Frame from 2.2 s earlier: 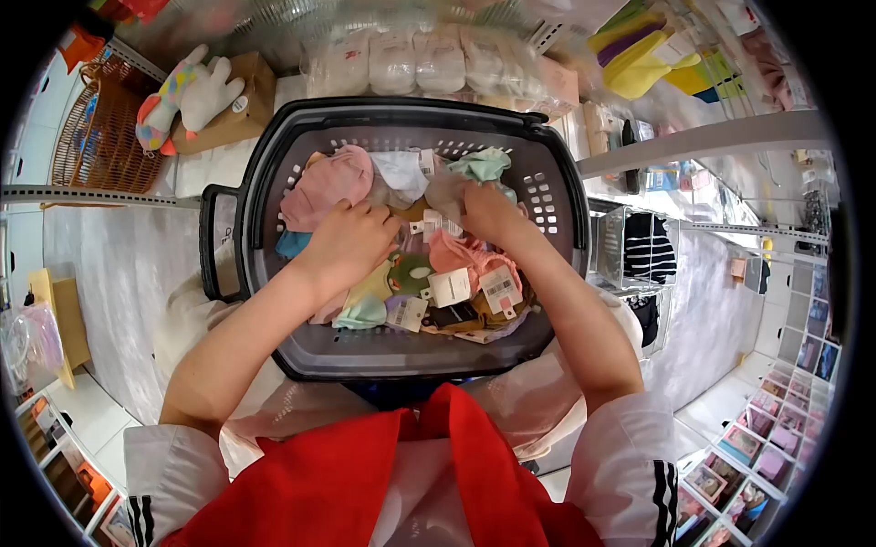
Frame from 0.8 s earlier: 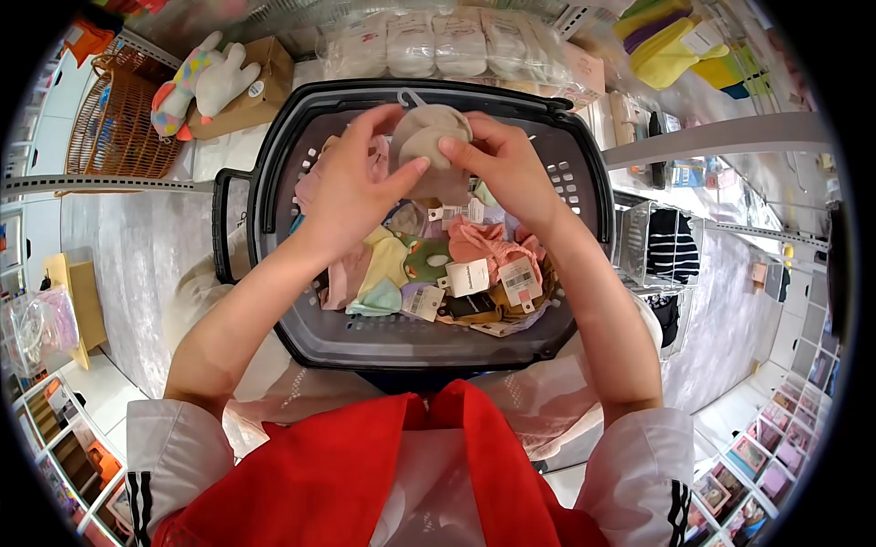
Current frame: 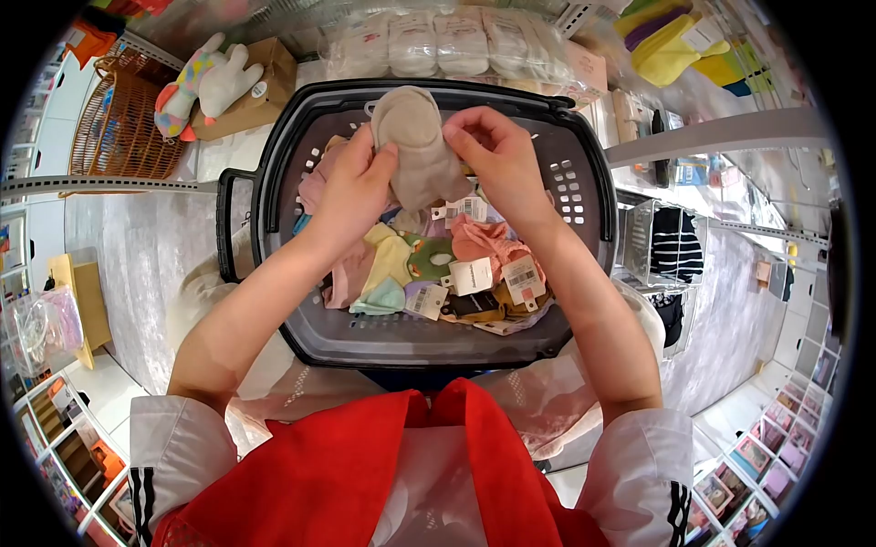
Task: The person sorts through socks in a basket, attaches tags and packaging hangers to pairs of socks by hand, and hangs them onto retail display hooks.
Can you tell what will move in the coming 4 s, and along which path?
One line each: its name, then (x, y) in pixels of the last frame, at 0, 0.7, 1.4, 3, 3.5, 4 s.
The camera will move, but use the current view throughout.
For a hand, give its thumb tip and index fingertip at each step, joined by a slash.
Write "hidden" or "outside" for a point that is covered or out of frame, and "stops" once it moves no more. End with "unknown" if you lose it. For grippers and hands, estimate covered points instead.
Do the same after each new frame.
beige ankle socks: (416, 148) (425, 168) (453, 138) hidden hidden (433, 148)
left hand: (398, 145)/(410, 134) (418, 174)/(417, 177) unknown
right hand: (447, 135)/(448, 126) (442, 142)/(447, 141) (469, 114)/(472, 115) unknown

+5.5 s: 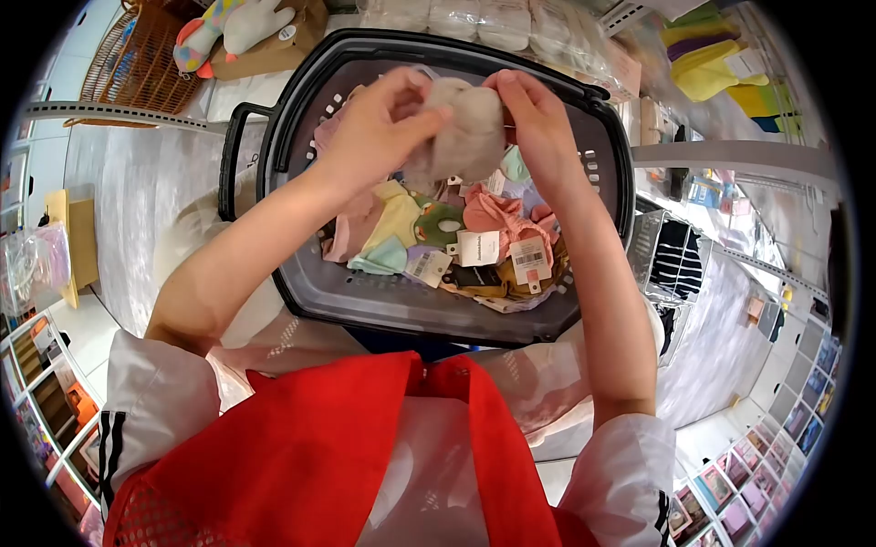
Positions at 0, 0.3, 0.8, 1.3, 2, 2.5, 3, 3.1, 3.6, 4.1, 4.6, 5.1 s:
beige ankle socks: (458, 133) (446, 124) (464, 121) (466, 133) (484, 138) (389, 85) (428, 108) (444, 140) (433, 155) (438, 148) (445, 146) (456, 154)
left hand: (447, 115)/(438, 105) (422, 88)/(423, 91) (432, 103)/(431, 99) (458, 113)/(456, 101) (468, 96)/(477, 77) (318, 22)/(331, 14) (404, 85)/(409, 66) (421, 101)/(426, 89) (426, 93)/(429, 92) (434, 111)/(443, 89) (442, 115)/(447, 91) (455, 151)/(448, 135)
right hand: (491, 82)/(483, 92) (474, 93)/(466, 100) (481, 90)/(477, 92) (476, 94)/(478, 90) (486, 100)/(497, 83) (433, 130)/(430, 123) (461, 102)/(477, 61) (456, 105)/(461, 73) (443, 127)/(453, 122) (453, 122)/(455, 110) (465, 105)/(462, 102) (494, 86)/(495, 86)

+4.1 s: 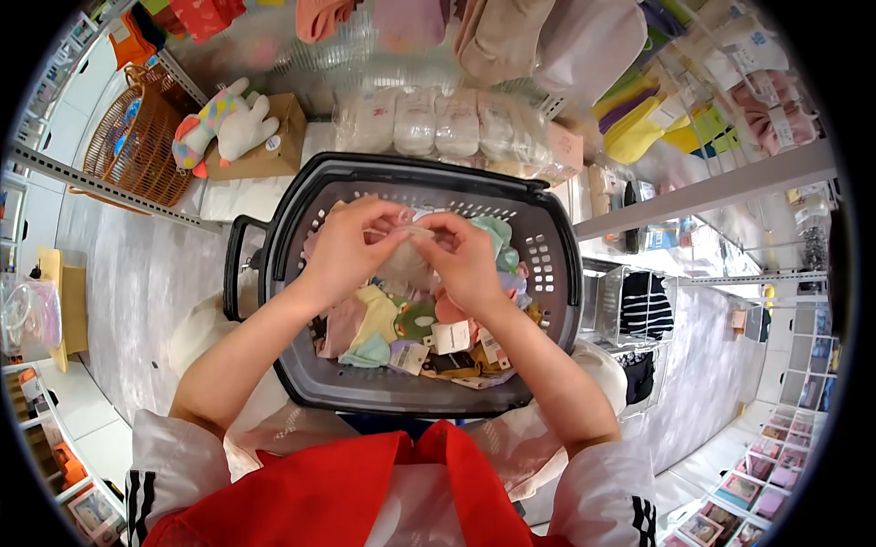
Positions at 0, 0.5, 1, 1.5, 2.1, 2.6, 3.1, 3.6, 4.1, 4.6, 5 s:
beige ankle socks: (408, 257) (414, 256) (421, 262) (454, 264) (549, 105) (511, 30) (513, 4) (503, 37) stops
coral textured socks with white tag: (463, 312) (463, 312) (463, 312) (463, 312) (463, 312) (463, 312) (463, 312) (463, 312) (442, 282) (460, 233) (411, 242)
left hand: (402, 235)/(407, 215) (408, 238)/(410, 217) (420, 263)/(414, 250) (424, 296)/(433, 270) (516, 146)/(508, 123) (479, 76)/(470, 89) (450, 74)/(454, 58) (365, 249)/(374, 226) (402, 304)/(409, 276) (431, 273)/(430, 253) (394, 195)/(424, 211)
right hand: (417, 241)/(418, 230) (424, 228)/(422, 225) (445, 211)/(445, 209) (504, 185)/(502, 187) (625, 18)/(618, 13) outside outside (543, 239)/(541, 228) (449, 278)/(450, 274) (484, 198)/(480, 187) (435, 249)/(426, 218)

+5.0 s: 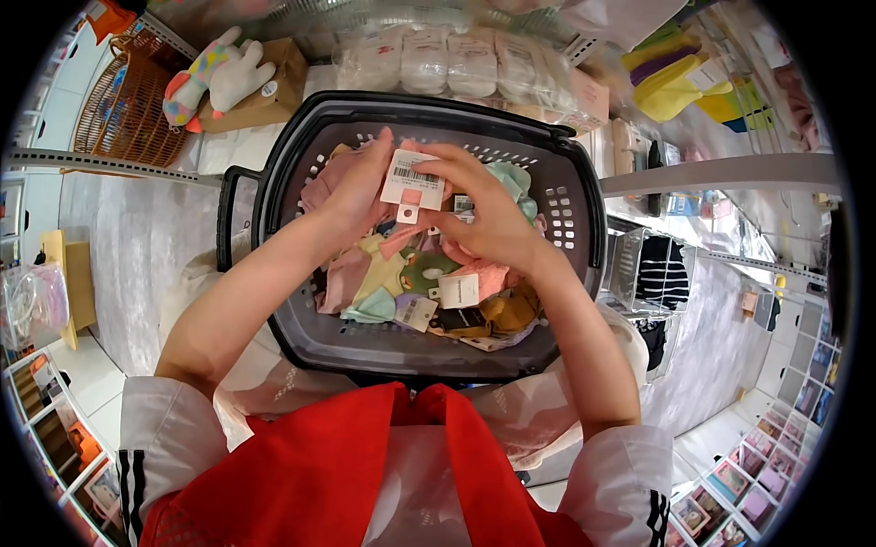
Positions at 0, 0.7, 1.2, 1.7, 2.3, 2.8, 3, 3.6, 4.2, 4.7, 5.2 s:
coral textured socks with white tag: (415, 191) (477, 154) (481, 144) (411, 144) (422, 138) (378, 169) (401, 208) (450, 197) (261, 25) outside outside
left hand: (398, 136)/(433, 154) (440, 204)/(436, 193) (437, 204)/(436, 129) (382, 98)/(424, 102) (380, 99)/(405, 100) (349, 98)/(375, 109) (410, 144)/(422, 181) (445, 221)/(448, 229) unknown
right hand: (445, 198)/(435, 162) (545, 117)/(527, 118) (495, 144)/(497, 130) (452, 173)/(460, 133) (467, 148)/(470, 157) (445, 167)/(439, 167) (440, 167)/(428, 157) (516, 134)/(496, 119) unknown

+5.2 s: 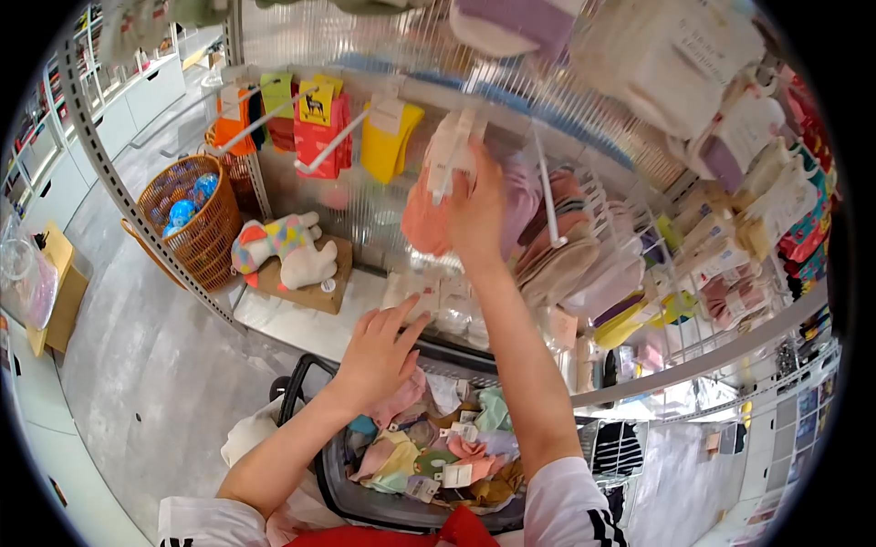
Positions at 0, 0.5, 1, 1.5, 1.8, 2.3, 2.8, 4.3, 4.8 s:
coral textured socks with white tag: (472, 464) (472, 464) (472, 464) (477, 472) (462, 460) (459, 409) (492, 408) (443, 425) (461, 422)
left hand: (412, 353)/(424, 314) (409, 351)/(417, 330) (420, 432)/(429, 423) (486, 460)/(495, 454) (460, 460)/(468, 450) (460, 408)/(469, 412) (464, 425)/(471, 397) (432, 433)/(438, 419) (472, 401)/(468, 387)
right hand: (462, 177)/(473, 140) (478, 279)/(496, 238) (529, 413)/(547, 388) (533, 416)/(545, 400) (529, 414)/(540, 401) (489, 446)/(503, 392) (529, 388)/(525, 386) (455, 439)/(448, 421) (498, 387)/(484, 387)

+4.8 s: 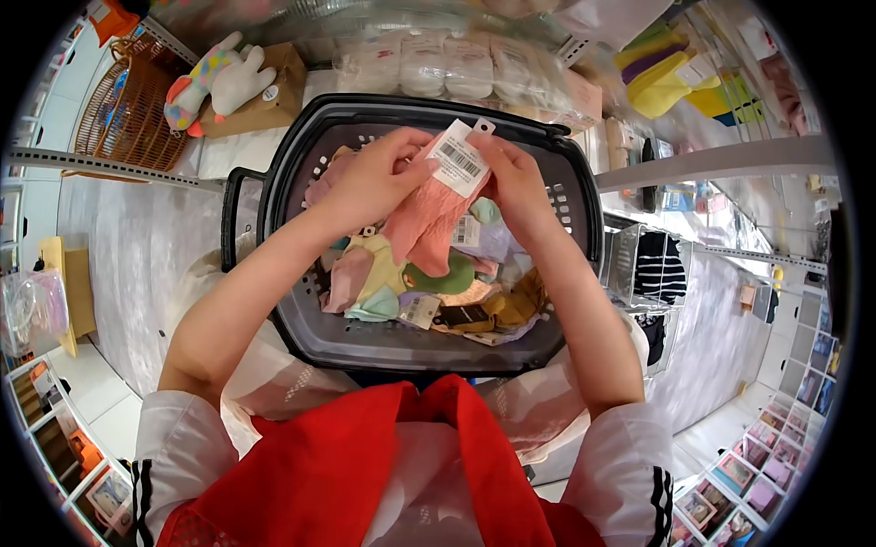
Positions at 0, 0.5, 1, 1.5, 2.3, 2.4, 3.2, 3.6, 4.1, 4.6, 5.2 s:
coral textured socks with white tag: (435, 205) (438, 178) (420, 192) (418, 179) (422, 173) (421, 175) (412, 188) (412, 193) (400, 218) (392, 255) (398, 255)
left hand: (438, 166)/(434, 147) (415, 148)/(417, 149) (414, 135)/(438, 139) (391, 108)/(440, 129) (375, 92)/(434, 111) (382, 97)/(439, 117) (393, 99)/(447, 125) (375, 90)/(449, 133) (359, 103)/(452, 157) (348, 142)/(445, 206) (371, 146)/(450, 213)
right hand: (479, 139)/(460, 145) (452, 175)/(465, 160) (436, 195)/(434, 184) (450, 179)/(455, 177) (455, 171)/(464, 169) (450, 178)/(458, 170) (435, 193)/(436, 189) (433, 194)/(434, 193) (423, 232)/(415, 232) (415, 274)/(398, 249) (417, 274)/(401, 244)

